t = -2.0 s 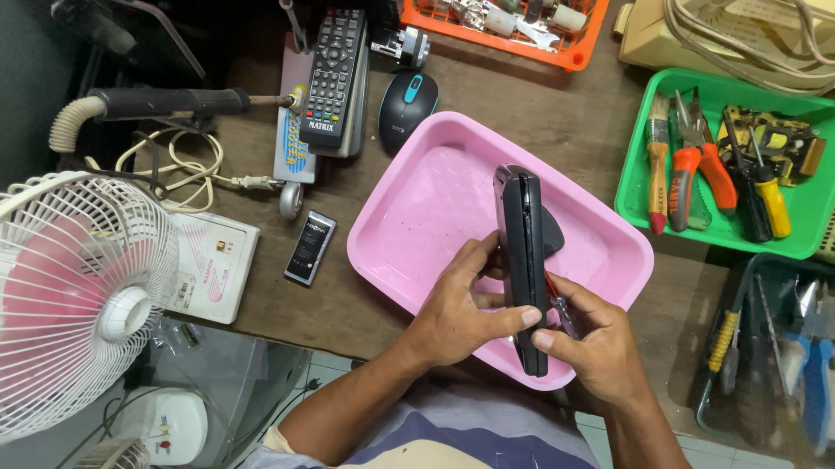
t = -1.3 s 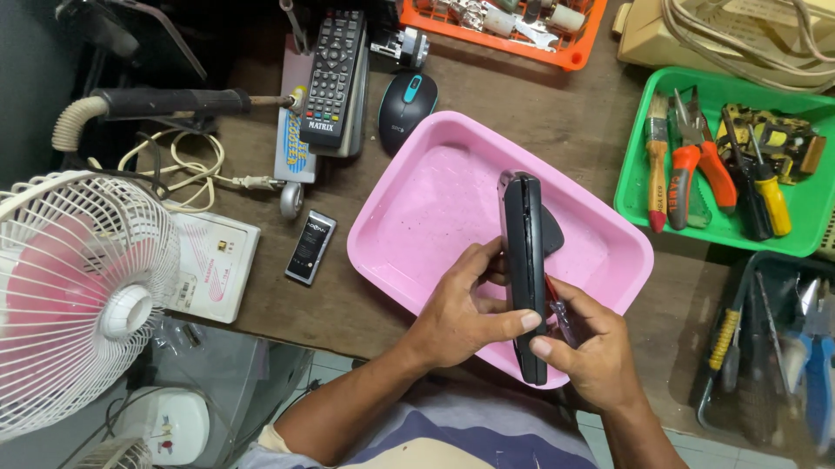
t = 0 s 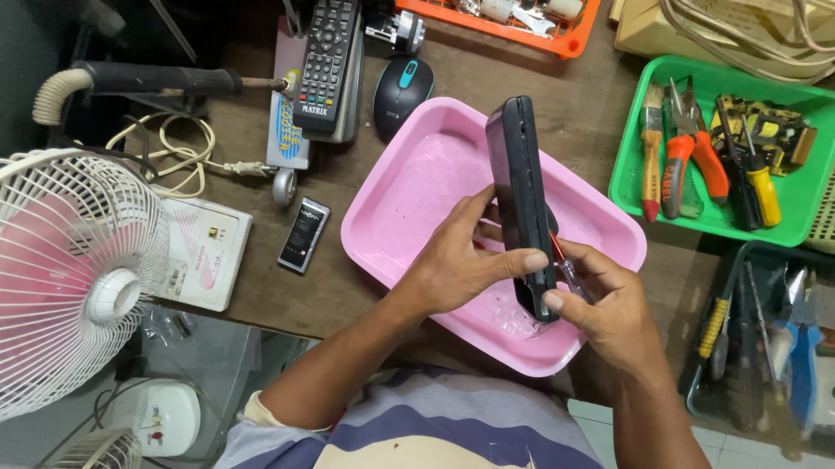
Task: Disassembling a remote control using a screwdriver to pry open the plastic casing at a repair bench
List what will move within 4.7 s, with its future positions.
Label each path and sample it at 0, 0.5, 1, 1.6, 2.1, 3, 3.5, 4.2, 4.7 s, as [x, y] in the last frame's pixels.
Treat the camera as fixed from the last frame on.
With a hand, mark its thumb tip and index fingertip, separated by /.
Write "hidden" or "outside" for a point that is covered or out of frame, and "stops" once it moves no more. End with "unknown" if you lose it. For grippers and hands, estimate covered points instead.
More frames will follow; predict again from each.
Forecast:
black remote control with open battery compartment: [521, 206] [516, 205] [516, 207] [520, 222] [501, 242] [474, 227] [470, 228] [472, 230] [476, 234]
small red screwdriver with clear handle: [564, 263] [561, 268] [564, 267] [575, 265] [585, 262] [602, 269] [586, 268] [590, 275] [592, 280]
left hand: [549, 260]/[509, 186] [560, 272]/[514, 202] [564, 270]/[522, 198] [517, 285]/[543, 206] [511, 284]/[558, 228] [514, 234]/[544, 212] [516, 237]/[541, 226] [510, 240]/[532, 229] [513, 244]/[533, 237]
right hand: [543, 297]/[547, 240] [543, 291]/[541, 241] [546, 289]/[543, 243] [583, 260]/[533, 251] [591, 278]/[566, 263] [608, 306]/[610, 261] [604, 308]/[589, 261] [602, 293]/[573, 262] [608, 291]/[569, 270]

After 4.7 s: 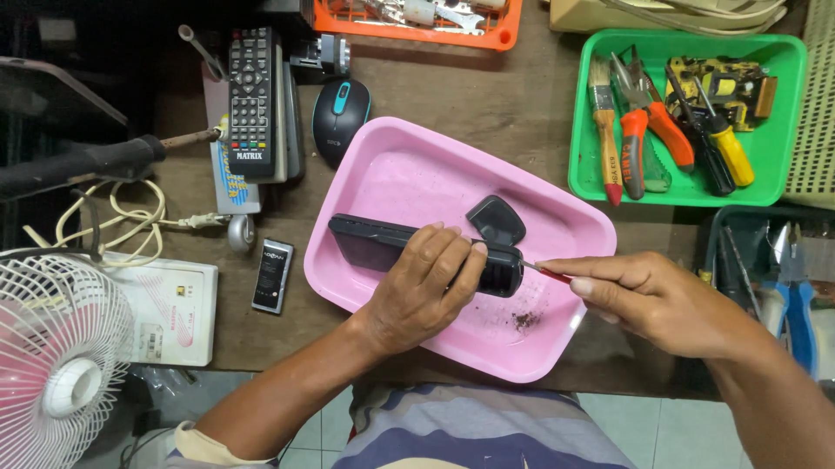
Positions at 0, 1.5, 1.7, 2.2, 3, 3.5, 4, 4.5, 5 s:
black remote control with open battery compartment: [425, 255] [447, 237] [449, 235] [415, 242] [432, 239] [449, 235] [472, 234] [468, 221] [440, 237]
small red screwdriver with clear handle: [558, 276] [553, 289] [550, 303] [542, 289] [551, 288] [589, 250] [559, 219] [546, 266] [551, 282]
left hand: [465, 259]/[482, 249] [478, 275]/[451, 199] [478, 273]/[449, 197] [471, 258]/[456, 218] [474, 265]/[461, 215] [498, 271]/[468, 196] [504, 272]/[470, 196] [505, 256]/[452, 185] [488, 252]/[456, 210]
right hand: [574, 287]/[535, 269] [560, 311]/[543, 273] [558, 331]/[546, 280] [561, 328]/[545, 282] [567, 305]/[531, 281] [582, 272]/[578, 262] [547, 243]/[546, 226] [556, 291]/[544, 260] [567, 307]/[542, 272]

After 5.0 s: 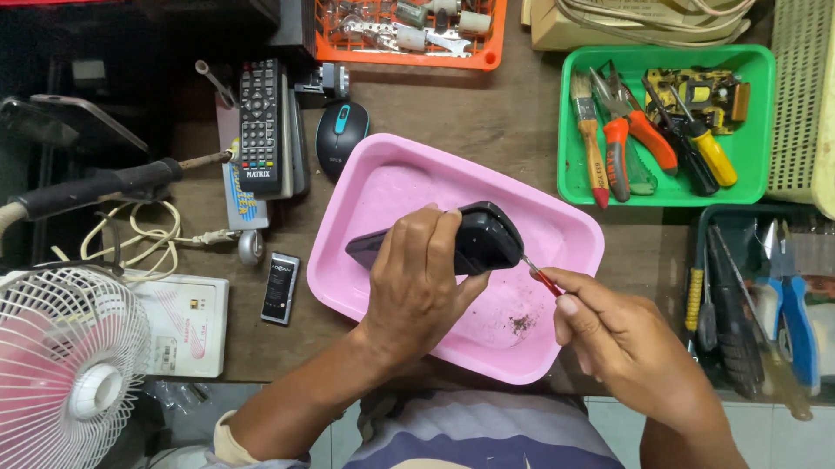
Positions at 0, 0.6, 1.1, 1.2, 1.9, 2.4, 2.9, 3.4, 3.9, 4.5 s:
black remote control with open battery compartment: [441, 241] [436, 245] [443, 258] [444, 255] [387, 246] [348, 230] [364, 220] [387, 222] stops
small red screwdriver with clear handle: [549, 283] [553, 290] [549, 261] [548, 246] [500, 260] [464, 338] [445, 342] [449, 337] stops
left hand: [487, 255]/[454, 215] [475, 255]/[456, 225] [499, 275]/[493, 237] [498, 271]/[494, 222] [396, 270]/[394, 218] [332, 225]/[391, 236] [361, 225]/[389, 214] [381, 227]/[402, 208] [374, 218]/[410, 223] [385, 225]/[405, 207]
right hand: [565, 306]/[541, 274] [575, 303]/[538, 289] [514, 289]/[533, 243] [522, 270]/[535, 236] [503, 269]/[488, 255] [478, 358]/[458, 325] [457, 365]/[434, 331] [471, 359]/[439, 325] [471, 360]/[441, 325] [461, 359]/[440, 320]

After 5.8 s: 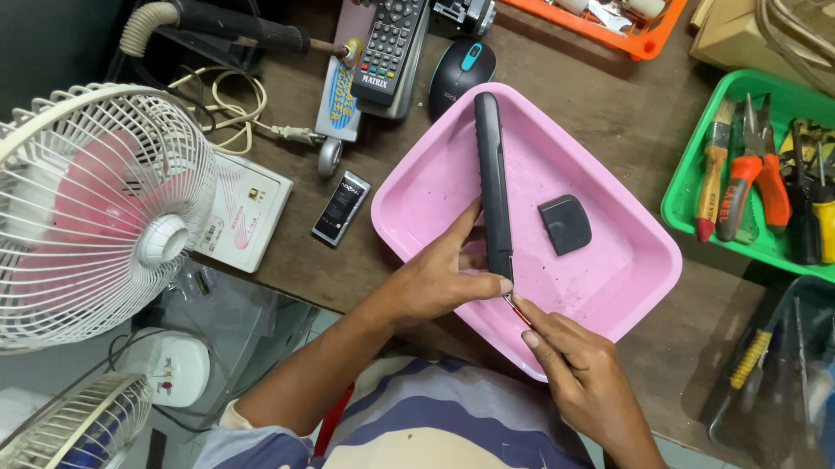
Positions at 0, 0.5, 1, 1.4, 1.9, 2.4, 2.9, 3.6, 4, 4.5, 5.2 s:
black remote control with open battery compartment: [494, 190] [492, 187] [484, 177] [492, 181] [497, 183] [499, 184] [501, 188] [507, 179] [513, 186] [512, 185] [549, 201]
small red screwdriver with clear handle: [524, 318] [517, 320] [531, 330] [545, 296] [539, 283] [533, 283] [537, 288] [525, 278] [529, 283] [535, 281] [592, 250]
left hand: [508, 287]/[496, 189] [507, 287]/[488, 206] [501, 277]/[477, 199] [506, 281]/[479, 199] [508, 282]/[482, 200] [509, 287]/[480, 201] [513, 290]/[482, 202] [504, 273]/[491, 205] [509, 274]/[494, 204] [512, 277]/[502, 207] [547, 314]/[538, 229]
right hand: [526, 339]/[517, 302] [522, 339]/[509, 303] [543, 358]/[529, 314] [560, 314]/[532, 287] [562, 302]/[529, 277] [559, 306]/[520, 275] [555, 302]/[516, 283] [498, 294]/[513, 285] [503, 296]/[515, 295] [510, 297]/[518, 293] [555, 275]/[565, 238]

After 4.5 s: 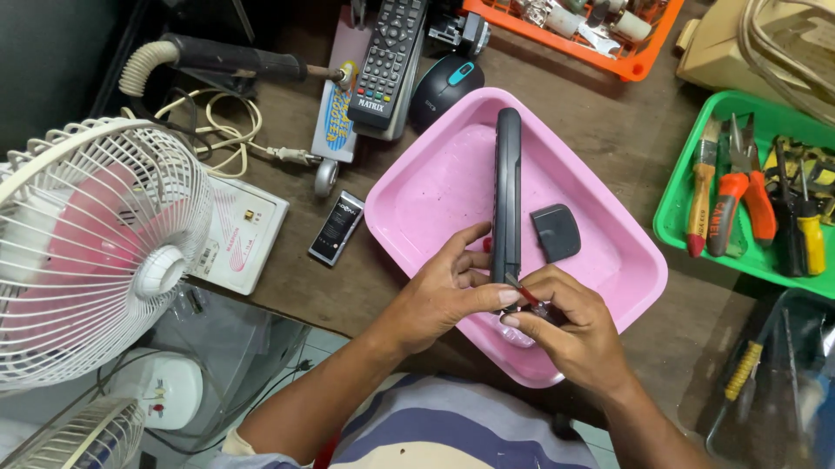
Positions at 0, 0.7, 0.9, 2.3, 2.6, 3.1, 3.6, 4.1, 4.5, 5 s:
black remote control with open battery compartment: [506, 205] [542, 220] [541, 221] [491, 211] [490, 211] [492, 214] [500, 213] stops
small red screwdriver with clear handle: [531, 300] [585, 268] [589, 257] [550, 308] [546, 300] [546, 294] [550, 292] [547, 284] stops
left hand: [508, 298]/[496, 225] [545, 335]/[532, 247] [548, 332]/[524, 243] [521, 242]/[480, 198] [525, 246]/[480, 201] [528, 244]/[479, 202] [533, 244]/[485, 200] stops
right hand: [507, 316]/[515, 312] [550, 294]/[559, 255] [543, 294]/[567, 251] [552, 331]/[545, 293] [554, 329]/[549, 289] [550, 323]/[544, 280] [556, 320]/[548, 279] [557, 316]/[552, 275] [577, 320]/[553, 277] [560, 322]/[553, 276]

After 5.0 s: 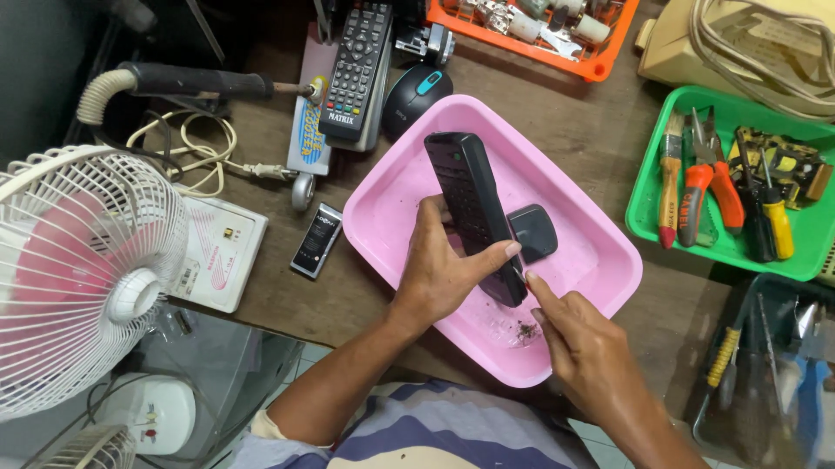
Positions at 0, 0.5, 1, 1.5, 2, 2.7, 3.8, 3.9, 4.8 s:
black remote control with open battery compartment: [476, 216] [479, 215] [482, 214] [484, 221] [495, 221] [492, 230] [490, 227] [489, 225] [496, 226]
left hand: [511, 245]/[460, 203] [513, 245]/[462, 202] [516, 244]/[464, 200] [519, 253]/[471, 204] [522, 281]/[476, 197] [523, 282]/[474, 210] [523, 276]/[473, 209] stops
right hand: [541, 320]/[531, 274] [557, 323]/[534, 278] [537, 309]/[531, 263] [548, 309]/[532, 259] [542, 311]/[537, 264] [538, 309]/[535, 264] [531, 305]/[532, 257] [530, 304]/[529, 256] [543, 306]/[544, 255]

